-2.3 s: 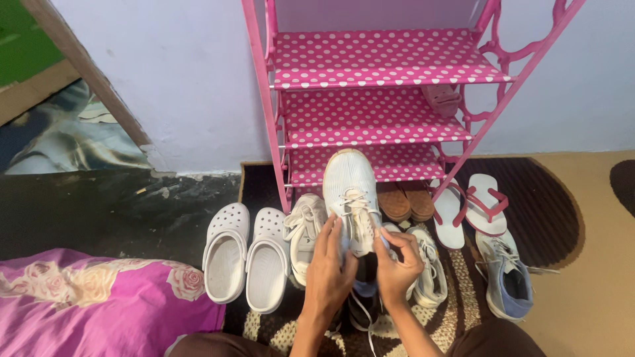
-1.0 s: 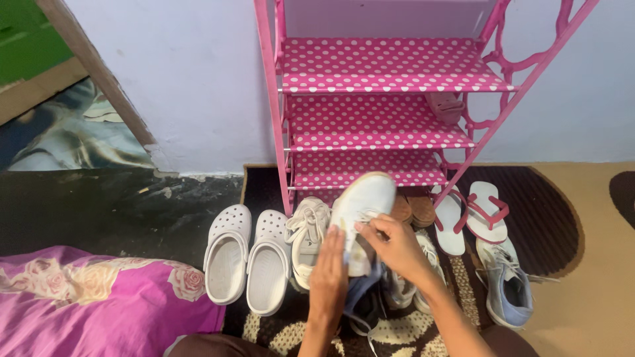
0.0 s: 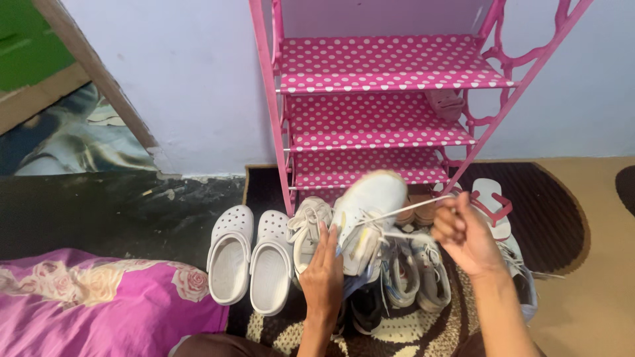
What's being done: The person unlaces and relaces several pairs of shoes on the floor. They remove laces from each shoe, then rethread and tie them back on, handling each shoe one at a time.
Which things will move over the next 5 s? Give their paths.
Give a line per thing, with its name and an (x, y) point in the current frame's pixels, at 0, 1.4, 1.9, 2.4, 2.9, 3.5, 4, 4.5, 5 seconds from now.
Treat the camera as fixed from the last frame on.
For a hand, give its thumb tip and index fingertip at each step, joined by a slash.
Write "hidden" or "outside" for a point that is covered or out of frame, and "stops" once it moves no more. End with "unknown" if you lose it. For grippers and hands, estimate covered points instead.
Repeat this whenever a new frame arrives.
white and light blue sneaker: (361, 234) (363, 240) (364, 239) (344, 236) (344, 225) (342, 228) (336, 241) stops
white shoelace: (389, 215) (375, 228) (369, 229) (355, 225) (342, 244) (353, 217) (339, 235) (345, 233) (358, 232)
left hand: (332, 252)/(330, 225) (348, 260)/(347, 235) (352, 260)/(355, 238) (334, 253)/(329, 232) (337, 247)/(329, 225) (333, 251)/(333, 230) (317, 243)/(309, 222) (328, 243)/(331, 221) (321, 236)/(316, 215)
right hand: (469, 191)/(449, 207) (383, 214)/(383, 212) (373, 228)/(366, 226) (377, 239)/(376, 232) (352, 279)/(355, 279) (365, 230)/(369, 225) (364, 249)/(364, 242) (360, 242)/(352, 231) (397, 234)/(396, 245)

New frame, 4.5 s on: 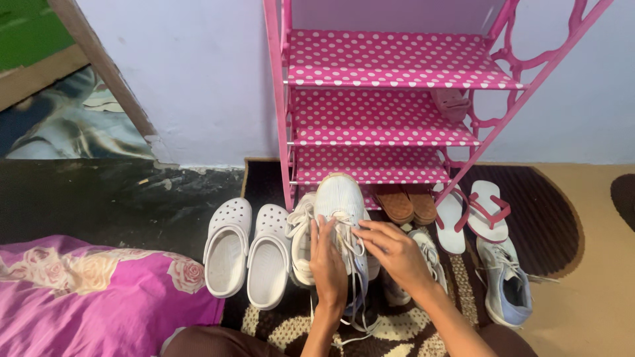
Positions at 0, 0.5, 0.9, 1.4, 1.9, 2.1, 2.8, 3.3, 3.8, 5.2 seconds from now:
white and light blue sneaker: (344, 236) (341, 237) (338, 238) (354, 237) (353, 250) (357, 246) (359, 241) (362, 245) (361, 244) (351, 232)
white shoelace: (348, 234) (362, 233) (404, 225) (355, 230) (360, 242) (362, 241) (380, 231) (395, 231) (408, 227) (369, 223)
left hand: (331, 244)/(334, 221) (324, 237)/(319, 214) (320, 234)/(315, 217) (340, 247)/(331, 231) (344, 254)/(339, 238) (341, 253)/(339, 241) (338, 245)/(335, 239) (344, 248)/(340, 236) (346, 247)/(341, 235) (344, 237)/(337, 230)
right hand: (363, 243)/(355, 232) (401, 236)/(399, 247) (501, 223)/(496, 241) (363, 241)/(360, 230) (368, 254)/(370, 247) (381, 242)/(379, 252) (447, 214)/(439, 248) (462, 224)/(444, 235) (528, 221)/(516, 221) (387, 237)/(382, 235)

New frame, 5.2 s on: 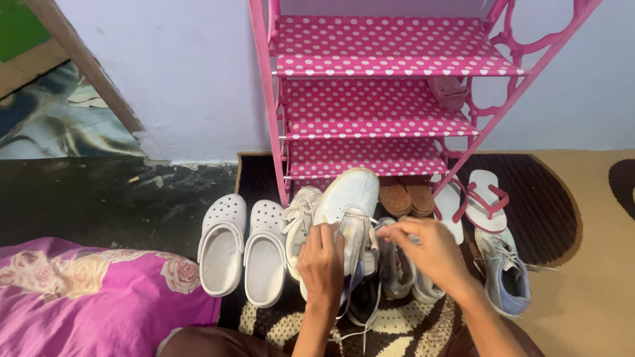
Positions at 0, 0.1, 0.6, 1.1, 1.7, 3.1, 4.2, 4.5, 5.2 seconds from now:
white shoelace: (365, 220) (364, 221) (352, 272) (352, 228) (354, 225) (401, 241) (355, 223) (355, 224) (362, 225)
left hand: (340, 235)/(332, 228) (341, 235)/(335, 228) (330, 235)/(325, 235) (332, 247)/(343, 228) (336, 242)/(338, 225) (347, 228)/(310, 202) (338, 237)/(306, 202) (345, 231)/(307, 206) (345, 239)/(328, 209)
right hand: (384, 234)/(379, 232) (378, 233)/(381, 227) (380, 273)/(360, 287) (365, 238)/(370, 232) (362, 234)/(365, 228) (482, 267)/(473, 287) (378, 229)/(366, 213) (371, 217)/(366, 212) (379, 218)/(371, 209)

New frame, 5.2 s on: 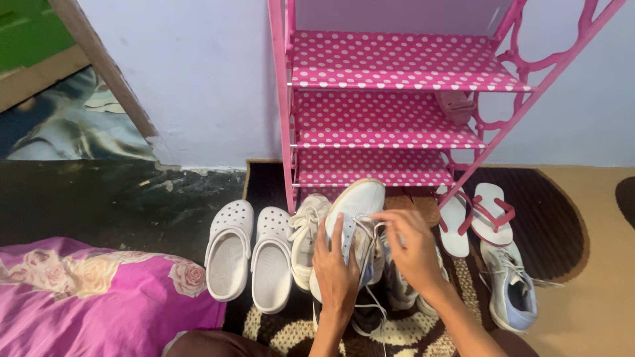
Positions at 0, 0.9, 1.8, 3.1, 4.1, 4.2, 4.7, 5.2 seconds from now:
white and light blue sneaker: (352, 236) (353, 241) (362, 243) (364, 266) (376, 279) (373, 277) (365, 254) (369, 242)
white shoelace: (369, 230) (352, 223) (362, 226) (353, 231) (299, 245) (303, 254) (362, 239) (363, 230)
left hand: (351, 244)/(336, 214) (348, 243)/(340, 219) (350, 245)/(351, 221) (342, 232)/(345, 219) (274, 218)/(266, 234) (285, 246)/(269, 254) (365, 262)/(357, 229) (344, 227)/(342, 214)
right hand: (386, 224)/(378, 215) (358, 224)/(358, 212) (366, 243)/(372, 234) (373, 255)/(367, 253) (372, 256)/(375, 250) (372, 252)/(373, 247) (376, 239)/(376, 236) (385, 249)/(379, 252)

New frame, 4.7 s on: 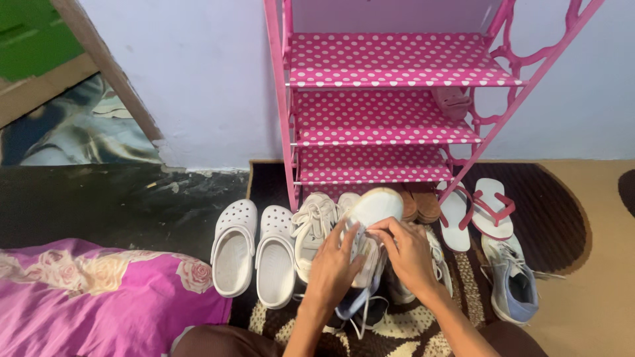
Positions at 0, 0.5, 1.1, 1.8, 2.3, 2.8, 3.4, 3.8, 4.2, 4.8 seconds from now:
white and light blue sneaker: (364, 248) (368, 237) (370, 238) (357, 241) (353, 245) (359, 238) (354, 243) (354, 243) (362, 242) (350, 241)
white shoelace: (361, 234) (362, 225) (364, 222) (363, 227) (349, 229) (388, 241) (354, 226) (375, 238) (371, 240) (361, 224)
left hand: (364, 255)/(356, 224) (344, 222)/(342, 210) (348, 233)/(348, 211) (343, 230)/(337, 226) (339, 232)/(331, 225) (339, 227)/(303, 205) (343, 234)/(312, 204) (333, 234)/(323, 215) (347, 232)/(343, 228) (337, 231)/(335, 224)
right hand: (375, 234)/(375, 231) (384, 242)/(378, 247) (369, 231)/(373, 234) (376, 247)/(378, 224) (351, 240)/(349, 237) (425, 246)/(417, 255) (360, 233)/(351, 225) (397, 247)/(389, 243) (396, 248)/(402, 232) (360, 245)/(357, 236)

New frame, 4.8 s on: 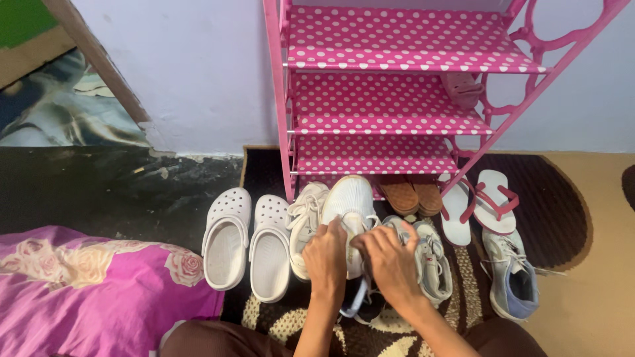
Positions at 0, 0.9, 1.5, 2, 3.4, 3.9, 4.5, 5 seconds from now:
white shoelace: (363, 222) (388, 234) (359, 222) (359, 226) (347, 224) (355, 231) (371, 230) (406, 199)
left hand: (337, 229)/(335, 221) (343, 224)/(336, 218) (354, 230)/(346, 230) (353, 231)/(346, 229) (337, 244)/(326, 228) (340, 240)/(331, 225) (361, 239)/(359, 209) (353, 236)/(350, 207)
right hand: (362, 245)/(359, 234) (425, 249)/(417, 244) (370, 234)/(360, 221) (366, 238)/(358, 230) (347, 237)/(343, 231) (368, 231)/(361, 231) (373, 228)/(379, 233) (469, 166)/(454, 172)

